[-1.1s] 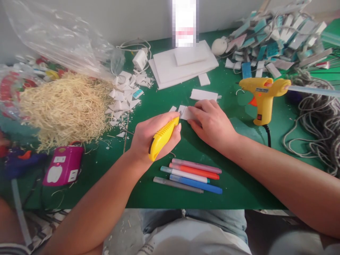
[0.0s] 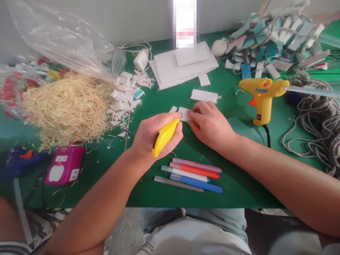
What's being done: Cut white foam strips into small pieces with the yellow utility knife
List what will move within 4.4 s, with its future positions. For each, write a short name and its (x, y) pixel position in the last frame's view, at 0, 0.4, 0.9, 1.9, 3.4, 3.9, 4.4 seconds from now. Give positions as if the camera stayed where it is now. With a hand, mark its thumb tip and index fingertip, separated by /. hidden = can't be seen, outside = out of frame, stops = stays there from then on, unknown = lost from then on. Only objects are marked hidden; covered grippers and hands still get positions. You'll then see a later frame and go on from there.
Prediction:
yellow utility knife: (166, 136) (160, 134) (156, 131) (151, 117) (138, 119) (172, 135) (160, 126)
white foam strip: (185, 115) (185, 115) (189, 111) (188, 117) (194, 119) (194, 119) (191, 118)
left hand: (178, 124)/(183, 120) (174, 123)/(179, 118) (174, 122)/(172, 98) (175, 112)/(164, 98) (158, 105)/(152, 95) (182, 128)/(189, 112) (174, 121)/(177, 104)
right hand: (190, 119)/(185, 119) (189, 121)/(186, 119) (192, 119)/(184, 95) (190, 123)/(179, 94) (190, 124)/(189, 107) (191, 122)/(192, 113) (192, 121)/(192, 116)

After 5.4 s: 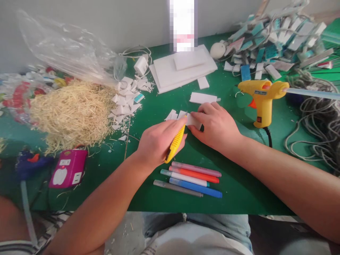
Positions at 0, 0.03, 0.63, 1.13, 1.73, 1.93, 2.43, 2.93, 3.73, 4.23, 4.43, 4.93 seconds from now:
yellow utility knife: (176, 142) (178, 144) (173, 142) (173, 138) (175, 137) (175, 137) (176, 133) (173, 133) (168, 144) (168, 148) (164, 152) (164, 132)
white foam strip: (193, 120) (193, 120) (192, 120) (192, 120) (192, 120) (193, 121) (193, 121) (191, 120) (186, 119) (186, 120) (186, 120) (188, 120)
left hand: (182, 134)/(189, 122) (183, 134)/(189, 122) (182, 133)/(186, 120) (183, 133)/(186, 119) (183, 131)/(187, 118) (184, 128)/(188, 117) (188, 122)/(186, 117) (181, 121)/(186, 115) (179, 129)/(184, 125) (178, 133)/(184, 128) (176, 135)/(182, 129) (179, 119)/(180, 111)

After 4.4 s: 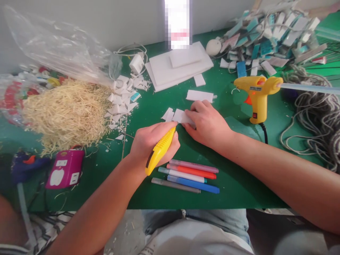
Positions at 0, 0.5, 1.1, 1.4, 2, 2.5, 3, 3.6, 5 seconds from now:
yellow utility knife: (161, 149) (161, 130) (170, 131) (168, 134) (152, 143) (164, 129) (172, 131) (157, 138) (128, 128)
white foam strip: (183, 118) (186, 118) (189, 119) (186, 118) (183, 118) (187, 119) (190, 119) (188, 119) (186, 121)
left hand: (173, 132)/(179, 127) (175, 116)/(177, 109) (180, 119)/(184, 113) (178, 122)/(181, 117) (171, 125)/(176, 120) (180, 119)/(180, 110) (180, 119)/(183, 113) (173, 125)/(176, 122) (146, 108)/(148, 98)

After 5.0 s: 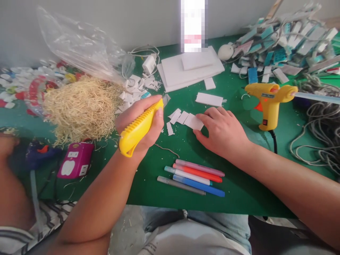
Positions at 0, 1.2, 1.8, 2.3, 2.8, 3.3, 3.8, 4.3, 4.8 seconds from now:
yellow utility knife: (142, 125) (144, 123) (146, 123) (145, 124) (146, 123) (148, 124) (150, 123) stops
left hand: (160, 108)/(162, 98) (162, 106)/(164, 99) (164, 107)/(166, 101) (163, 107)/(166, 101) (164, 109)/(166, 102) (165, 110)/(167, 103) (166, 111)/(168, 103) (168, 111)/(169, 104) (169, 112)/(170, 105)
right hand: (197, 128)/(197, 121) (203, 126)/(197, 112) (201, 128)/(194, 114) (205, 111)/(202, 100) (204, 114)/(194, 104) (200, 117)/(192, 109) (197, 128)/(188, 114) (204, 127)/(191, 109) (197, 127)/(191, 110)

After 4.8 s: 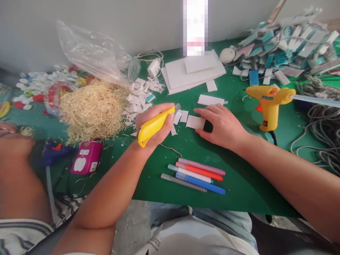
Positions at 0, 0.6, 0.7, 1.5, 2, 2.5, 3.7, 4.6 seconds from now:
yellow utility knife: (156, 125) (162, 129) (162, 130) (173, 132) (174, 131) (175, 132) (180, 134) (173, 144)
left hand: (172, 114)/(173, 106) (177, 119)/(179, 110) (179, 119)/(180, 111) (189, 126)/(187, 115) (189, 126)/(189, 115) (191, 126)/(189, 116) (191, 124)/(192, 118) (186, 130)/(188, 127)
right hand: (198, 127)/(193, 112) (201, 127)/(202, 120) (200, 127)/(202, 120) (196, 127)/(195, 120) (195, 128)/(197, 122) stops

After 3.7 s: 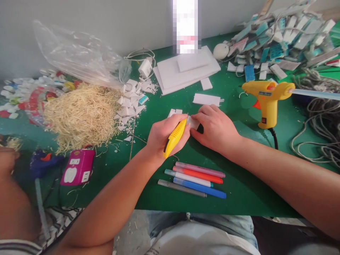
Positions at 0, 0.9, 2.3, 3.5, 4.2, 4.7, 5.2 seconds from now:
yellow utility knife: (175, 137) (168, 149) (157, 124) (174, 137) (177, 141) (174, 143) (170, 141)
left hand: (187, 125)/(188, 120) (181, 132)/(184, 130) (179, 118)/(170, 105) (190, 132)/(189, 118) (187, 129)/(194, 124) (185, 132)/(192, 127) (182, 130)/(187, 121)
right hand: (190, 126)/(193, 124) (190, 127)/(192, 124) (187, 132)/(183, 117) (195, 124)/(192, 118) (193, 125)/(193, 124) (192, 125)/(193, 124) (193, 125)/(190, 118)

